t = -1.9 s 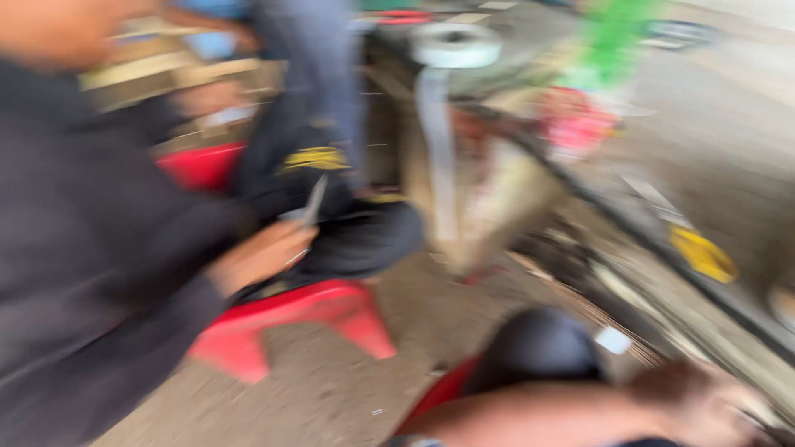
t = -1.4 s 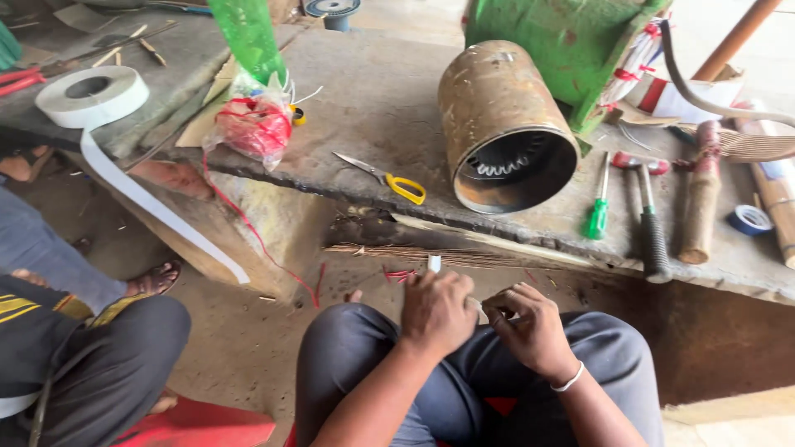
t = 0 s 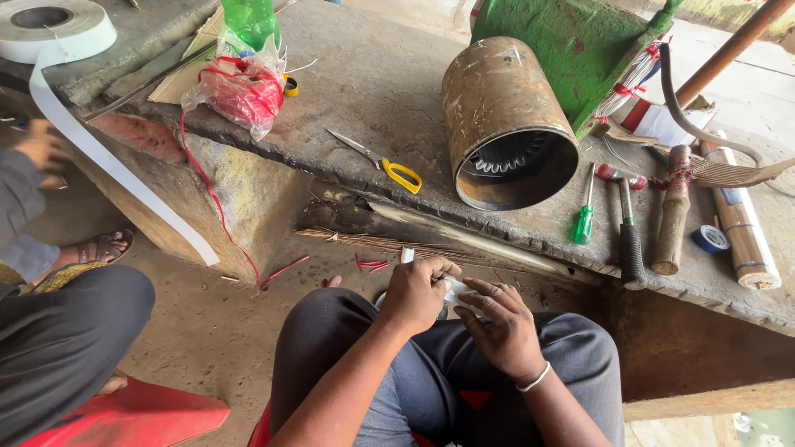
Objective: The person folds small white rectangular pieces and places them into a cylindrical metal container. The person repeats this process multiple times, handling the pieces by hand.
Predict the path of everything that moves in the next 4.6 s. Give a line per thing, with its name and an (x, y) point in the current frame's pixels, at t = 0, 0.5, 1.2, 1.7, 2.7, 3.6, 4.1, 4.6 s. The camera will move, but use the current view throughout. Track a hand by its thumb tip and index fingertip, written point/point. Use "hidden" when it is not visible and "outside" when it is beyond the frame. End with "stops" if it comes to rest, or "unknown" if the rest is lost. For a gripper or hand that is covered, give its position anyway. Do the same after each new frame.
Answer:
white rectangular paper piece: (456, 291) (460, 281) (491, 215) (483, 182) hidden hidden hidden hidden
left hand: (451, 281)/(458, 267) (462, 278)/(465, 264) (449, 260)/(446, 237) (458, 272)/(457, 249) (463, 281)/(455, 257) (469, 295)/(463, 277) (474, 302)/(470, 281) (476, 304)/(469, 280)
right hand: (461, 313)/(464, 295) (467, 315)/(466, 296) (490, 244)/(489, 217) (482, 191)/(485, 171) (476, 167)/(494, 159) (478, 166)/(487, 178) (483, 179)/(501, 171) (484, 174)/(511, 164)

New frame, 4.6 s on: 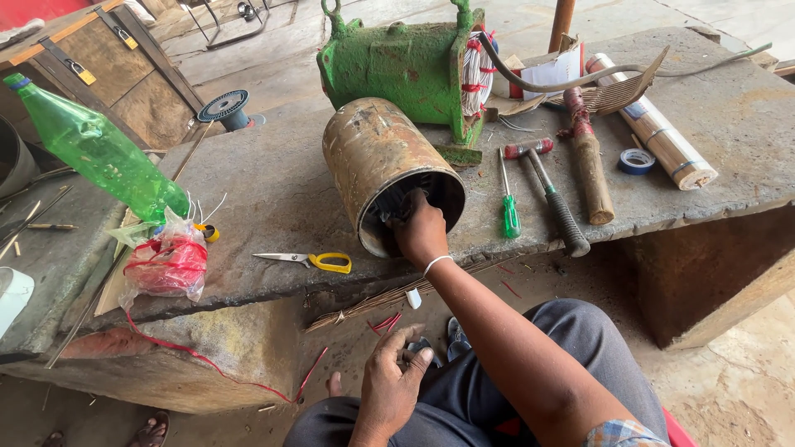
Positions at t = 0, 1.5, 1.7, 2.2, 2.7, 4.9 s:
left hand: (430, 350)/(421, 327) (432, 360)/(426, 332) (432, 360)/(426, 331) (427, 365)/(423, 333) (448, 347)/(436, 319) outside
right hand: (389, 222)/(409, 200) (371, 200)/(369, 170) (375, 202)/(370, 174) (385, 228)/(383, 205) (339, 252)/(335, 238) (404, 339)/(398, 326)

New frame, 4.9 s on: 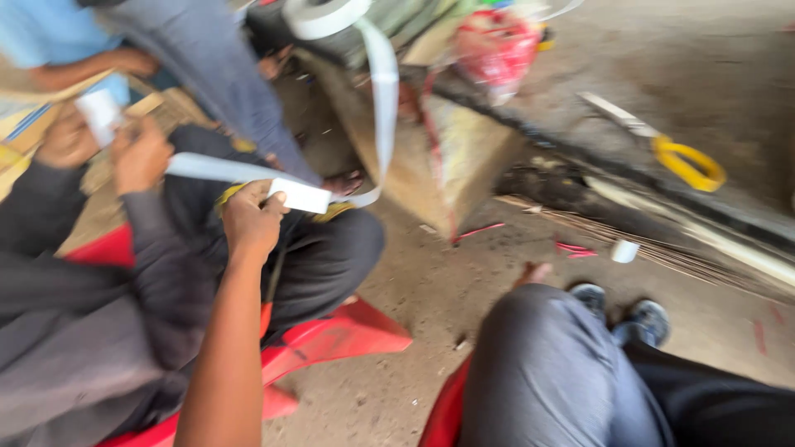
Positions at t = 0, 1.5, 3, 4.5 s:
white rectangular paper piece: (299, 196) (588, 127) (743, 400) (746, 400)
left hand: (284, 194)/(283, 183) (580, 132)/(583, 120) (775, 355)/(771, 339) (781, 356)/(770, 356)
right hand: (733, 319)/(732, 300) (749, 327)/(749, 314) (765, 367)/(764, 343) (787, 367)/(768, 355)

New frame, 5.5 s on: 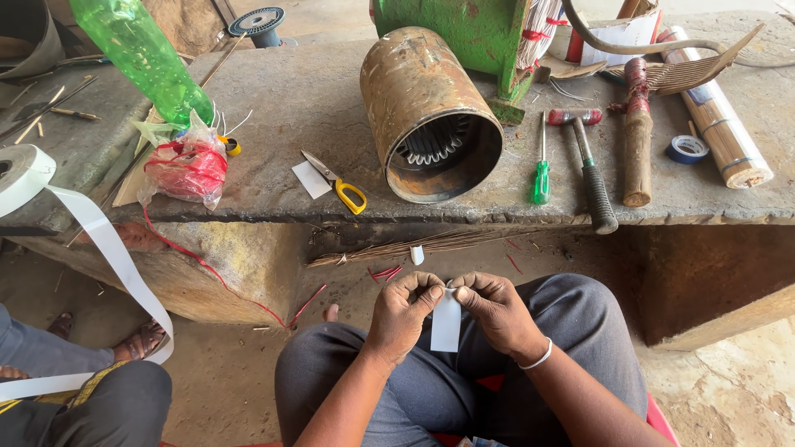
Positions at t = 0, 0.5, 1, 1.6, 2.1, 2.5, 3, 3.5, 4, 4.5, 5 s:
white rectangular paper piece: (446, 320) (447, 316) (468, 306) (473, 296) (475, 279) (475, 293) (474, 281) (474, 292) (477, 294) (482, 297) (488, 302)
left hand: (441, 288)/(445, 291) (441, 285)/(445, 288) (455, 283)/(457, 276) (472, 280)/(472, 279) (458, 281)/(455, 285) (460, 285)/(456, 288) (457, 279)/(451, 281) (471, 276)/(474, 273) (462, 289)/(461, 286) (470, 291)/(459, 293) (457, 315)/(450, 311)
right hand: (460, 293)/(450, 291) (461, 286)/(453, 288) (479, 265)/(466, 261) (461, 243)/(466, 256) (489, 265)/(488, 264) (484, 270)/(486, 270) (473, 253)/(475, 252) (464, 249)/(462, 252) (468, 249)/(465, 255) (470, 261)/(473, 264) (503, 274)/(500, 275)

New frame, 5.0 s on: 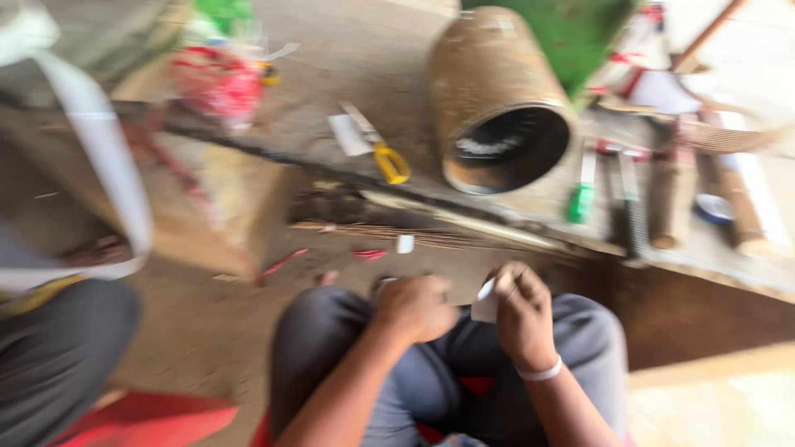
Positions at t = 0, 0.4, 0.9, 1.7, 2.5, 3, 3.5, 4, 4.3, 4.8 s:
white rectangular paper piece: (484, 302) (482, 300) (455, 311) (448, 262) (460, 272) (467, 279) (468, 290) (468, 302) (465, 286) (465, 283)
left hand: (450, 308)/(441, 302) (478, 281)/(474, 270) (465, 277)/(461, 277) (480, 306)/(477, 301) (440, 269)/(440, 259) (446, 274)/(442, 259) (470, 285)/(467, 284) (471, 280)/(466, 280) (467, 282)/(465, 272) (458, 288)/(452, 292)
right hand: (505, 278)/(502, 278) (503, 271)/(493, 264) (470, 286)/(470, 275) (486, 281)/(472, 271) (496, 271)/(490, 266) (499, 270)/(512, 254) (474, 286)/(476, 280) (491, 274)/(488, 265) (471, 283)/(469, 275) (466, 299)/(466, 286)

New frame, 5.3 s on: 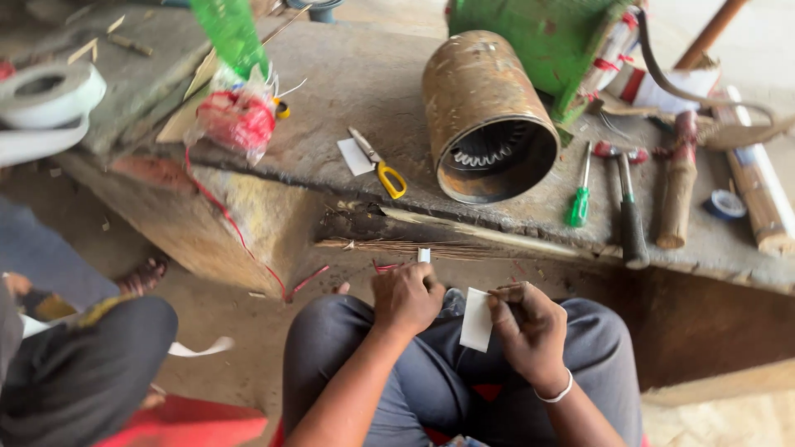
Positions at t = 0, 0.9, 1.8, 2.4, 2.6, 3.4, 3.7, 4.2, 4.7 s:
white rectangular paper piece: (476, 319) (476, 309) (472, 292) (469, 308) (476, 288) (468, 295) (461, 286) (451, 287) (525, 167)
left hand: (447, 284)/(442, 285) (477, 299)/(473, 299) (471, 303)/(474, 293) (448, 278)/(443, 282) (467, 293)/(462, 287) (449, 283)/(456, 276) (463, 294)/(461, 276) (462, 290)/(457, 281) (464, 292)/(456, 271)
right hand: (492, 304)/(491, 302) (485, 299)/(488, 296) (484, 305)/(486, 296) (493, 303)/(493, 301) (511, 288)/(506, 286) (476, 314)/(481, 287) (473, 308)/(472, 297) (466, 329)/(457, 305) (525, 193)/(519, 174)

